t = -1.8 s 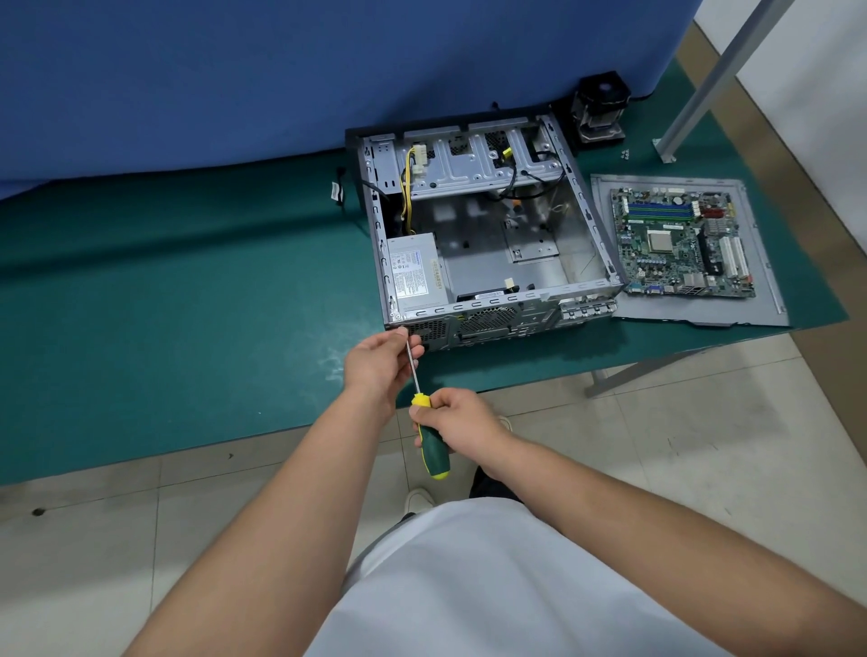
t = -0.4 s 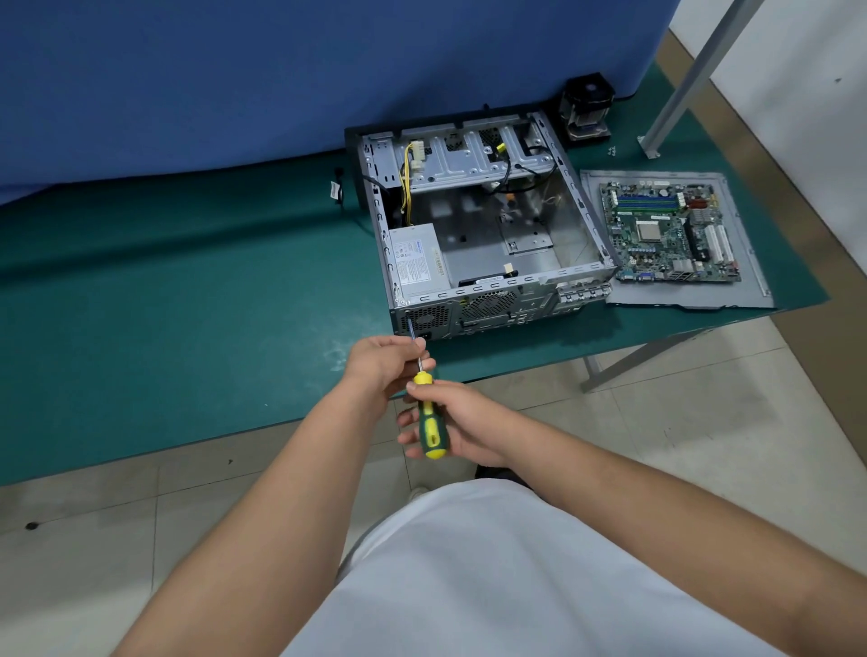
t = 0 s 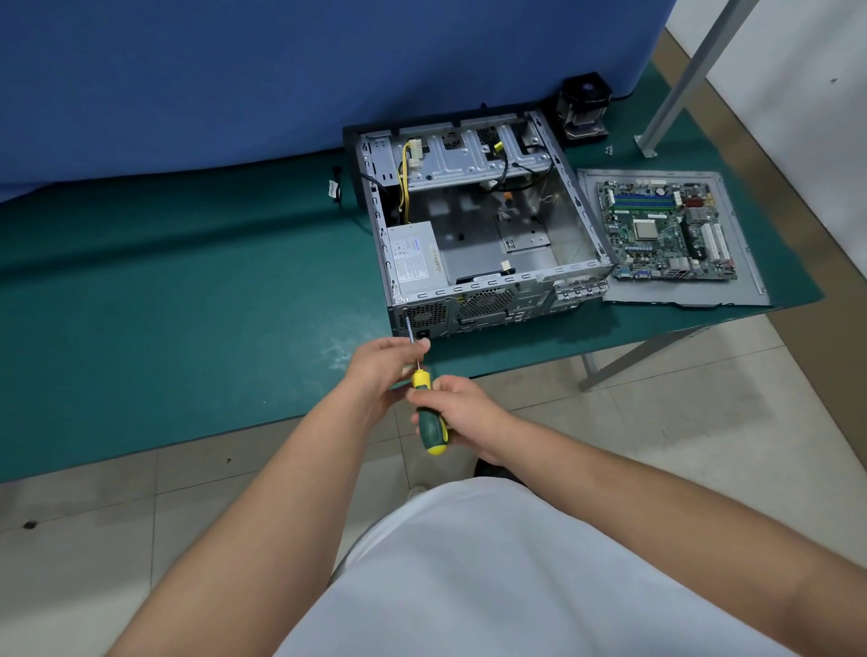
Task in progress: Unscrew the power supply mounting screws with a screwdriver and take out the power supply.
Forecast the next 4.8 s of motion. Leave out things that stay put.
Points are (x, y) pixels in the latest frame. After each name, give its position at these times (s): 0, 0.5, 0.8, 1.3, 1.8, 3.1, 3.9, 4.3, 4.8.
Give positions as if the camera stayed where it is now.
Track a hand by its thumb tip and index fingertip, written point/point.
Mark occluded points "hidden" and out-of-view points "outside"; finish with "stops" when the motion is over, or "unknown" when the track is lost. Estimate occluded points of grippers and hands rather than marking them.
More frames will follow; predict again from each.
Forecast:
green and yellow screwdriver: (423, 383) (422, 384) (431, 381) (428, 383) (427, 381) (494, 233) (629, 126) (643, 136) (626, 151)
left hand: (427, 346)/(415, 346) (415, 348)/(415, 340) (421, 343)/(415, 342) (409, 312)/(410, 316) (410, 313)/(410, 319) (458, 251)/(457, 249) (546, 131)/(540, 120) (530, 128)/(524, 103) (527, 133)/(521, 108)
right hand: (407, 393)/(422, 399) (416, 394)/(408, 406) (413, 387)/(409, 398) (412, 382)/(418, 393) (413, 380)/(412, 392) (463, 237)/(466, 241) (599, 136)/(598, 137) (628, 145)/(626, 152) (619, 150)/(620, 159)

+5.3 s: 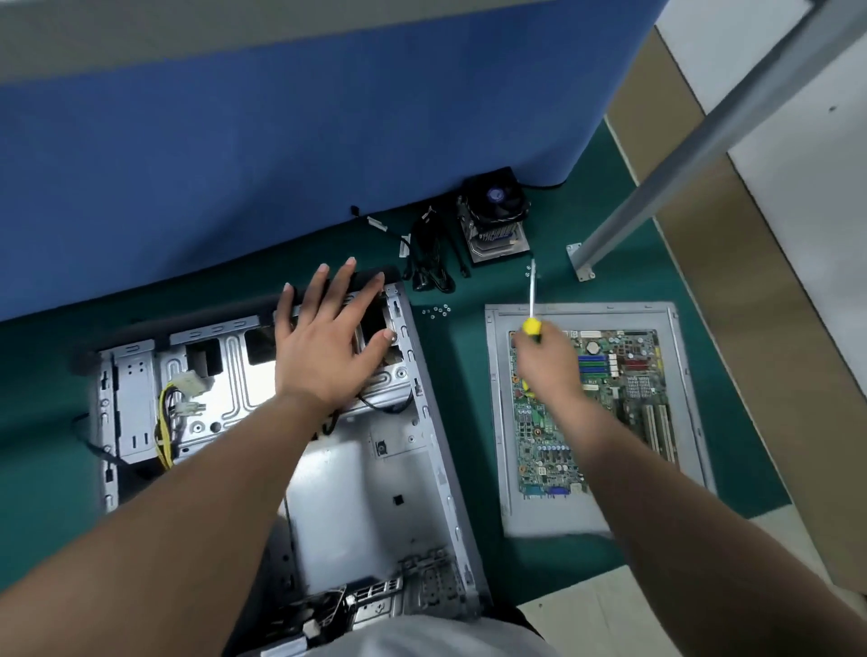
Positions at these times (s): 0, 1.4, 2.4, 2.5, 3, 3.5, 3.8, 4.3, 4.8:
green and yellow screwdriver: (532, 328) (475, 447) hidden hidden hidden hidden hidden hidden hidden
gray power supply with cables: (166, 628) (166, 628) (166, 628) (166, 628) (166, 628) (173, 603) (178, 600) (181, 595) (160, 609)
left hand: (386, 327)/(378, 278) (186, 441)/(150, 436) (169, 568)/(186, 527) (172, 578)/(180, 542) outside/(180, 619) outside/(172, 608) outside/(167, 606) (165, 656)/(155, 613) (178, 651)/(161, 603)
right hand: (518, 336)/(517, 343) (452, 414)/(463, 399) (157, 549)/(188, 516) (183, 525)/(192, 516) (191, 605)/(224, 602) outside/(226, 579) outside/(230, 586) outside/(251, 583) outside/(198, 598)

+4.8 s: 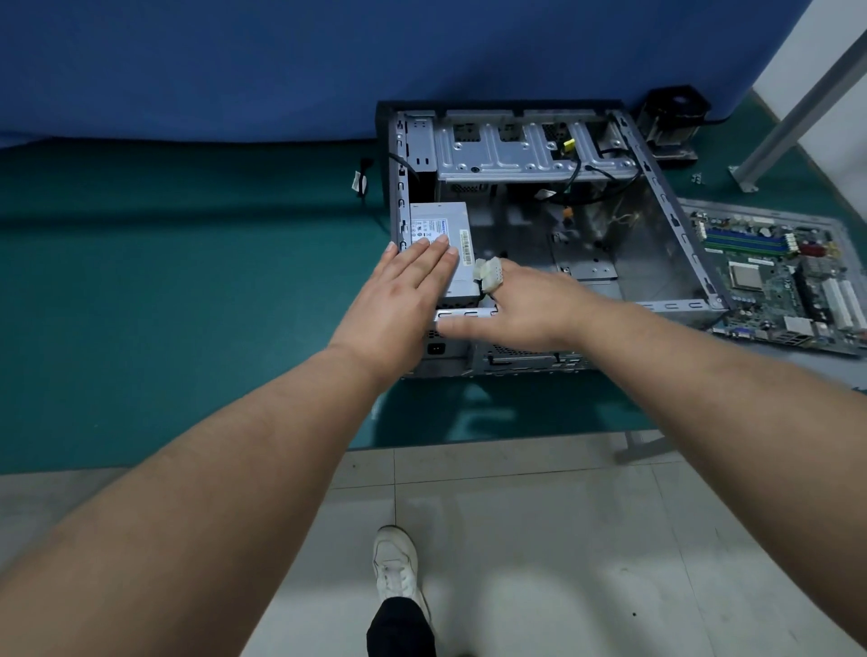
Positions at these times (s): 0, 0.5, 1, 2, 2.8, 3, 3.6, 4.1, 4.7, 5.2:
gray power supply with cables: (443, 252) (441, 249) (440, 242) (441, 243) (436, 243) (435, 239) (441, 241) (477, 221) (566, 139) (606, 88)
left hand: (426, 321)/(448, 243) (437, 287)/(454, 236) (433, 274)/(450, 242) (443, 275)/(440, 235) (393, 196)/(388, 169) (394, 195)/(389, 168) (394, 197)/(394, 170) (404, 207)/(412, 186) (581, 201)/(524, 106) (588, 52)/(537, 74)
right hand: (436, 321)/(455, 276) (461, 289)/(493, 302) (456, 276)/(490, 289) (489, 265)/(492, 260) (444, 298)/(453, 244) (447, 293)/(454, 238) (468, 287)/(469, 236) (491, 270)/(518, 229) (579, 55)/(617, 109) (737, 8)/(735, 23)

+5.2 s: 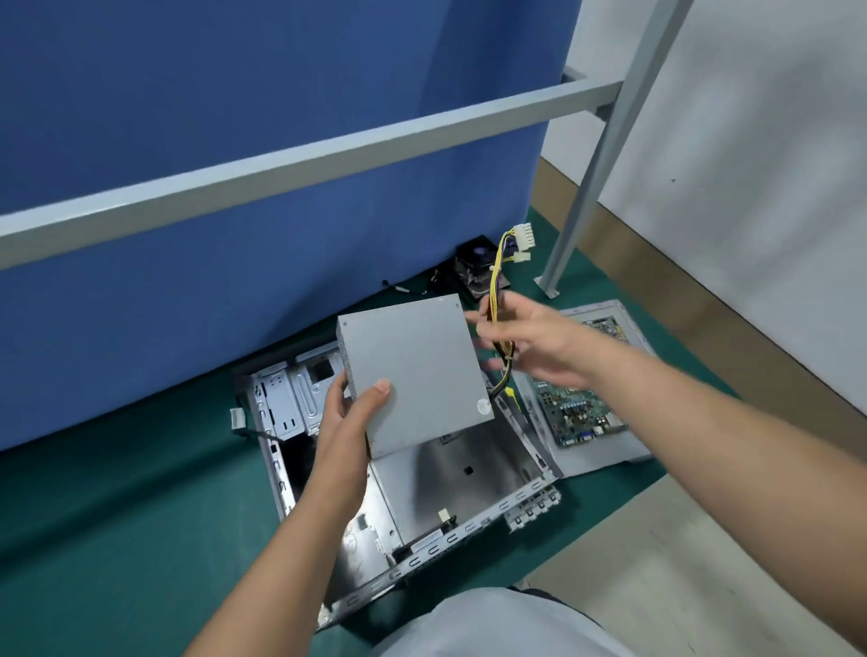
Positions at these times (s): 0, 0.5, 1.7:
gray power supply with cables: (413, 374) (542, 342) (600, 360)
left hand: (388, 390)/(360, 366) (535, 330)/(495, 320) (586, 384)/(578, 369)
right hand: (473, 337)/(479, 323) (576, 353)/(583, 325) (621, 363)/(630, 334)

